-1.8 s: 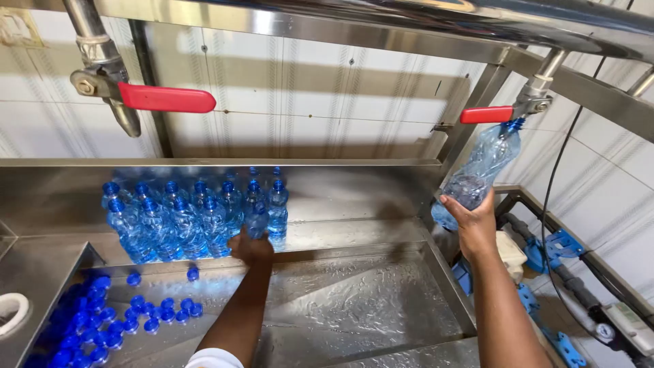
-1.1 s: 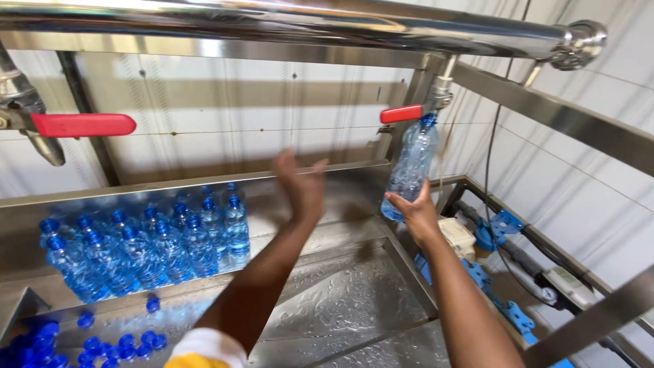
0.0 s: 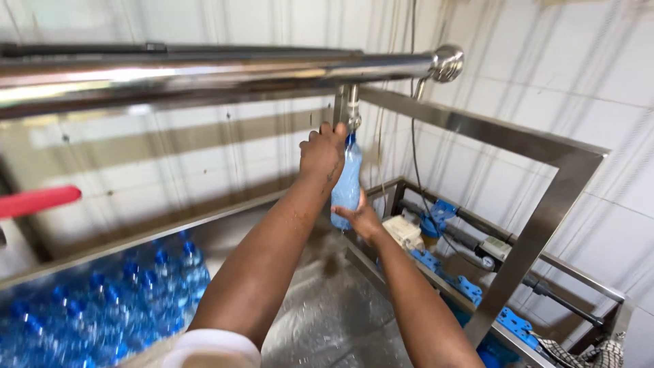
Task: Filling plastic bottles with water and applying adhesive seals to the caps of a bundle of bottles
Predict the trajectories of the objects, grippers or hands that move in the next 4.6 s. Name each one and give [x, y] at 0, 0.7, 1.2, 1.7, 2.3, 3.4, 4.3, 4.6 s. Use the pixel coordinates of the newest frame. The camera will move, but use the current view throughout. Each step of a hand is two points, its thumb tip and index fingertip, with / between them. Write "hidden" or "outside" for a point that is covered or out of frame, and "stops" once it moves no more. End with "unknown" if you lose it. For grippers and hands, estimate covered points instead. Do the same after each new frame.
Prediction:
clear blue plastic bottle: [347, 184] [344, 184] [344, 181] [345, 180] [350, 185] outside outside outside
left hand: [338, 142]/[337, 137] [339, 137]/[343, 135] [333, 133]/[338, 131] [327, 137]/[331, 132] [333, 129]/[342, 113] outside outside outside
right hand: [323, 203]/[348, 185] [324, 204]/[356, 188] [325, 206]/[344, 193] [328, 207]/[343, 192] [324, 211]/[340, 193] outside outside outside

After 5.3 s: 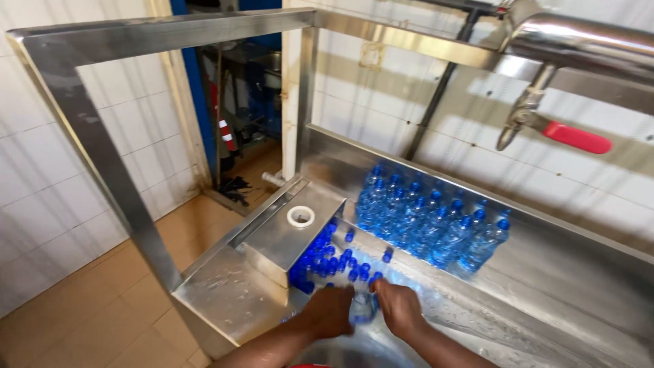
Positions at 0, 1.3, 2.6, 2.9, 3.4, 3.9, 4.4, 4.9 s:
clear blue plastic bottle: [362, 306] [218, 233] [210, 240] stops
clear blue plastic bottle: [372, 206] [372, 206] [328, 288] [336, 307] [306, 292] [217, 287] [197, 261] [193, 263]
blue bottle cap: hidden [216, 216] [202, 213] stops
blue bottle cap: hidden hidden [376, 280] [364, 281] [346, 282] [187, 273] [190, 238] [182, 234]
left hand: [347, 331]/[357, 305] [240, 235]/[218, 222] [295, 279]/[298, 281] [298, 288]/[301, 302] [275, 279]/[274, 290] [238, 290]/[232, 304] [219, 277]/[191, 277] [214, 295]/[195, 291]
right hand: [372, 292]/[368, 300] [348, 272]/[350, 274] [376, 274]/[367, 272] [379, 286]/[379, 287] [356, 268]/[360, 288] [274, 261]/[292, 277] [325, 300]/[317, 297] [344, 289]/[349, 279]

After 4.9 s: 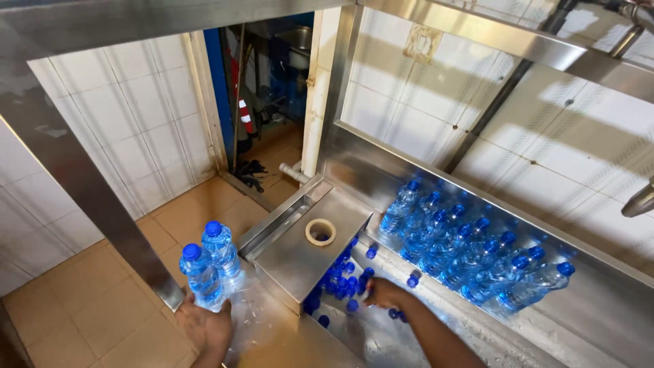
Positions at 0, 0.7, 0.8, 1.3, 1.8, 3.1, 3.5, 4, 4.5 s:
clear blue plastic bottle: [400, 209] [392, 221] [384, 230] [343, 329] [358, 336] [191, 300] [181, 301] [171, 301] [166, 300]
clear blue plastic bottle: [422, 238] [422, 238] [422, 238] [422, 238] [422, 238] [422, 238] [422, 238] [422, 238] [434, 248]
blue bottle cap: hidden hidden hidden [388, 320] [426, 336] [183, 271] [169, 279] [157, 273] [150, 269]
left hand: [224, 299]/[204, 294] [225, 300]/[209, 292] [233, 298]/[221, 289] [294, 304]/[326, 323] [307, 304]/[317, 304] [210, 307]/[193, 298] [214, 307]/[183, 304] [211, 311]/[178, 299] [221, 315]/[165, 313]
right hand: [360, 300]/[366, 289] [393, 188]/[401, 185] [384, 199]/[391, 195] [375, 286]/[373, 286] [417, 313]/[404, 298] [303, 274]/[312, 282] [336, 321]/[321, 309] [396, 260]/[399, 258] [437, 226]/[444, 226]

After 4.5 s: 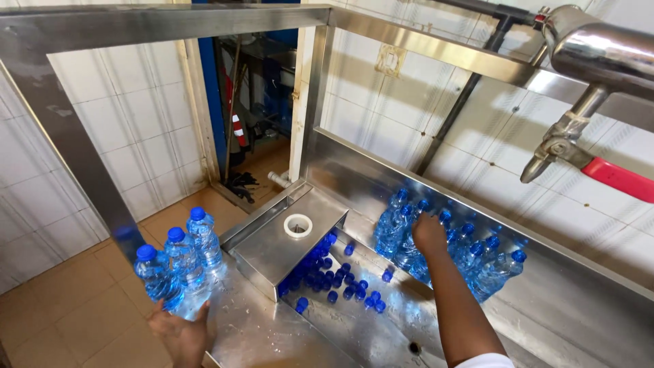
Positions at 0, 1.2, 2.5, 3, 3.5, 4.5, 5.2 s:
clear blue plastic bottle: [411, 243] [288, 295] [285, 290] [269, 283] [228, 262] [223, 250] [223, 250]
blue bottle cap: hidden [329, 282] [323, 262] [314, 271] [225, 233] [216, 225] [216, 225]
left hand: [210, 302]/[157, 299] [253, 282]/[263, 291] [256, 289]/[266, 291] [239, 278]/[247, 286] [243, 299]/[243, 287] [273, 296]/[275, 295] [293, 309]/[293, 308]
right hand: [413, 223]/[420, 223] [336, 285]/[340, 274] [336, 260]/[331, 267] [328, 262]/[333, 282] [233, 246]/[245, 241] [359, 253]/[361, 250] [395, 203]/[401, 202]

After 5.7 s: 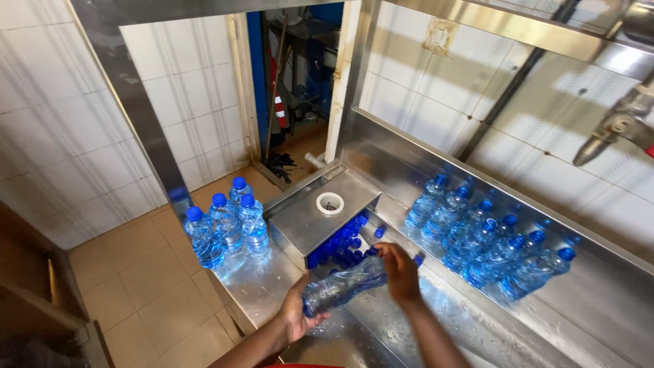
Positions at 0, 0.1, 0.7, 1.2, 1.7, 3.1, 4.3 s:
clear blue plastic bottle: [344, 286] [341, 289] [337, 289] [297, 276] [278, 284] [269, 252] [272, 249]
clear blue plastic bottle: [438, 219] [438, 219] [438, 219] [438, 219] [438, 219] [430, 218] [368, 262]
blue bottle cap: [380, 252] [380, 256] [380, 280] [344, 265] [313, 268] [266, 226] [269, 223]
left hand: [305, 272]/[325, 287] [305, 271]/[308, 273] [303, 269]/[303, 277] [265, 263]/[267, 270] [261, 268]/[270, 279] [279, 280]/[263, 274] [307, 278]/[313, 282]
right hand: [388, 250]/[378, 251] [385, 262]/[371, 266] [390, 264]/[380, 269] [351, 264]/[363, 269] [329, 273]/[338, 266] [441, 190]/[447, 189] [398, 243]/[395, 240]

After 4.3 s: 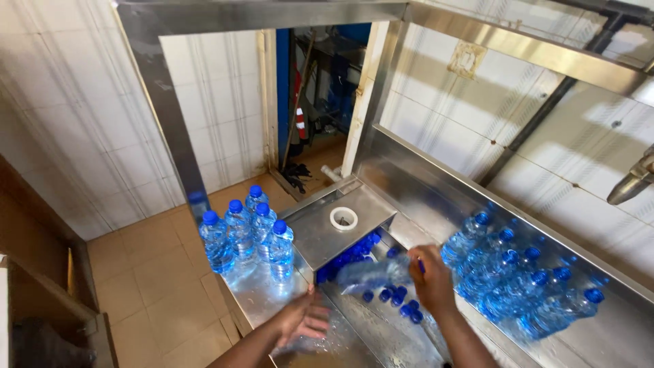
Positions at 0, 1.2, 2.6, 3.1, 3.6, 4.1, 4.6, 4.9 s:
clear blue plastic bottle: [376, 274] [295, 314] [241, 250] [246, 249] stops
clear blue plastic bottle: [487, 278] [487, 278] [487, 278] [481, 281] [350, 315] [314, 300] [297, 290] [280, 284]
blue bottle cap: [419, 266] hidden [239, 222] [244, 224] stops
blue bottle cap: hidden hidden hidden hidden [395, 304] [360, 289] [351, 290] [304, 259]
left hand: [313, 285]/[319, 290] [285, 341]/[287, 306] [265, 285]/[251, 281] [304, 298]/[298, 293] [318, 305]/[320, 307] [285, 280]/[288, 294] [265, 283]/[272, 277] [285, 308]/[274, 281]
right hand: [408, 257]/[405, 254] [353, 283]/[349, 297] [450, 272]/[454, 269] [488, 257]/[497, 258] [397, 285]/[383, 289] [363, 277]/[357, 284] [358, 273]/[358, 298] [296, 259]/[306, 263]

